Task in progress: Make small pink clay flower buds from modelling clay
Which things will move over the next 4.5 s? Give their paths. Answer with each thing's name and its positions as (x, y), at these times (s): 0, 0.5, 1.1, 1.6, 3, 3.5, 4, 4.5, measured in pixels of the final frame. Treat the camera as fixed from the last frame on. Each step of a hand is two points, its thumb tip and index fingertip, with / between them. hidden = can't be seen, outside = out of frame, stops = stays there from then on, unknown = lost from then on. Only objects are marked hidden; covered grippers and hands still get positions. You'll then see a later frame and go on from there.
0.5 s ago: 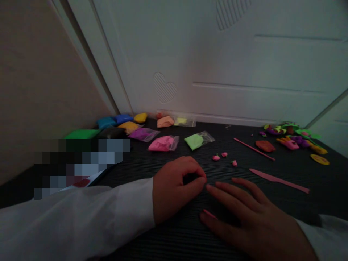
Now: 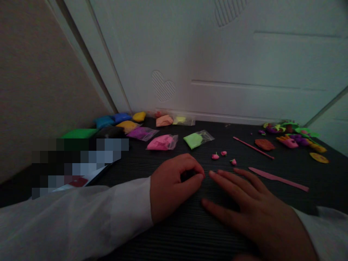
thin pink clay strip: (210, 203) (211, 195) (210, 197) (210, 199) hidden (208, 207) stops
right hand: (221, 251)/(203, 199) (219, 249)/(204, 193) outside/(202, 201) (219, 246)/(203, 196) (221, 248)/(202, 205) (219, 255)/(203, 203) (219, 235)/(198, 213) (222, 239)/(206, 188)

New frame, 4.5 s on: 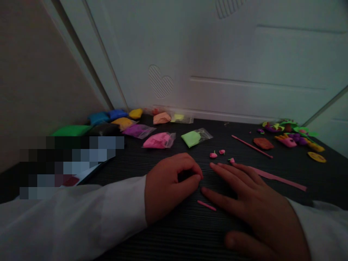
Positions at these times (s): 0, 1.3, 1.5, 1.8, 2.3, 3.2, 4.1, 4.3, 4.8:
thin pink clay strip: (207, 206) (204, 193) (203, 191) (208, 192) (209, 197) (209, 197) (215, 197) stops
pink plastic knife: (277, 178) (277, 178) (277, 178) (277, 178) (277, 178) (262, 174) (236, 197) (233, 195) (225, 193)
left hand: (199, 176)/(203, 179) (199, 174)/(202, 177) (199, 174)/(202, 177) (199, 176)/(202, 178) (199, 179)/(203, 179) (197, 191)/(204, 194) (209, 204)/(213, 207) (210, 205)/(211, 207) (201, 189)/(219, 186)
right hand: (219, 241)/(203, 188) (218, 247)/(200, 193) (217, 252)/(201, 192) (217, 246)/(203, 189) (223, 218)/(209, 176) (269, 173)/(270, 178) (251, 208)/(229, 194) (248, 207)/(232, 200) (248, 206)/(227, 197)

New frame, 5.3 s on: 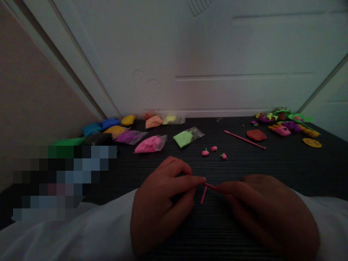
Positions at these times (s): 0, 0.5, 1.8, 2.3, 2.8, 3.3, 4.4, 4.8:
pink plastic knife: (214, 188) (212, 189) (210, 191) (214, 191) (212, 187) (212, 189) (218, 187) (220, 184)
left hand: (193, 188)/(209, 182) (193, 190)/(211, 184) (198, 203)/(209, 201) (198, 205)/(209, 201) (194, 194)/(198, 203) (191, 193)/(206, 180) (195, 198)/(207, 181) (192, 195)/(201, 193)
right hand: (233, 199)/(216, 193) (234, 200)/(216, 196) (230, 202)/(219, 198) (233, 201)/(221, 197) (233, 199)/(216, 195) (233, 199)/(215, 193) (240, 195)/(225, 190) (239, 194)/(225, 187)

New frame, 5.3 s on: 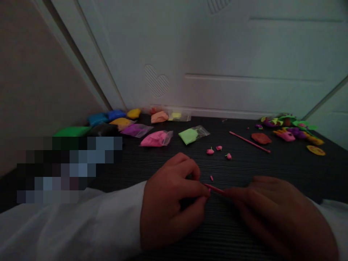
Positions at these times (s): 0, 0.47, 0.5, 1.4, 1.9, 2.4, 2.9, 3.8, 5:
thin pink clay strip: (209, 191) (210, 189) (209, 188) (208, 193) (207, 195) (207, 195) (209, 194) (206, 196) (207, 199)
pink plastic knife: (219, 191) (218, 192) (217, 191) (221, 192) (216, 189) (217, 193) (218, 198) (221, 198) (227, 181)
left hand: (202, 196)/(210, 200) (202, 199)/(209, 204) (202, 199)/(210, 204) (202, 200)/(211, 203) (195, 180)/(205, 180) (192, 206)/(205, 215) (195, 206)/(211, 209) (193, 207)/(207, 212) (203, 204)/(204, 200)
right hand: (241, 204)/(224, 196) (238, 204)/(223, 199) (237, 204)/(222, 199) (242, 203)/(225, 200) (238, 201)/(221, 197) (241, 205)/(222, 200) (238, 209)/(223, 206) (248, 207)/(235, 207) (246, 190)/(230, 180)

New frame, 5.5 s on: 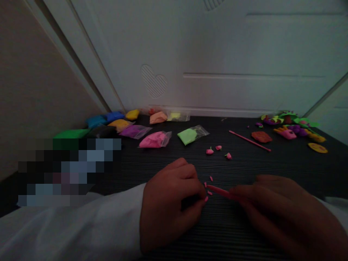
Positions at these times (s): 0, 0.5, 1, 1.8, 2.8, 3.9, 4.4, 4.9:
thin pink clay strip: (207, 199) (207, 201) (207, 203) (196, 202) hidden (192, 195) (192, 196) (190, 193)
pink plastic knife: (226, 194) (229, 186) (228, 185) (229, 186) (229, 187) (201, 198) (201, 199) (198, 198)
left hand: (201, 199)/(205, 202) (202, 206)/(208, 208) (203, 204)/(206, 204) (180, 240)/(200, 213) (182, 244)/(200, 198) (183, 204)/(187, 205) (185, 207)/(192, 203) (180, 197)/(192, 192)
right hand: (248, 204)/(230, 194) (247, 196)/(232, 185) (247, 194)/(231, 183) (246, 196)/(231, 185) (246, 196)/(231, 185) (228, 212)/(206, 199) (225, 214)/(204, 201) (224, 213)/(204, 204)

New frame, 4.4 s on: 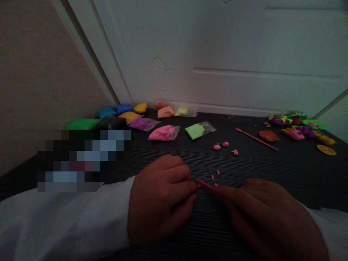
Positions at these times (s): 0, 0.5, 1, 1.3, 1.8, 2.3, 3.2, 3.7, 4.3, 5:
pink plastic knife: (210, 188) (206, 187) (212, 190) (211, 189) (239, 167) (237, 168) (227, 161) stops
small pink clay piece: (218, 172) (218, 172) (218, 172) (218, 172) (218, 172) (218, 172) (218, 172) (217, 172) (225, 173) (227, 183)
left hand: (194, 195)/(200, 193) (190, 185)/(200, 182) (191, 187)/(201, 184) (190, 187)/(200, 183) (189, 187)/(201, 180) (188, 188)/(199, 185) (189, 194)/(199, 194) (193, 189)/(202, 192) (190, 187)/(199, 193) (190, 187)/(196, 193)
right hand: (232, 203)/(212, 191) (231, 202)/(212, 194) (232, 202)/(215, 193) (233, 202)/(214, 193) (259, 184)/(247, 173) (251, 180)/(244, 180) (240, 183)/(233, 173) (222, 179)/(215, 172) (236, 180)/(228, 182) (235, 187)/(228, 186)

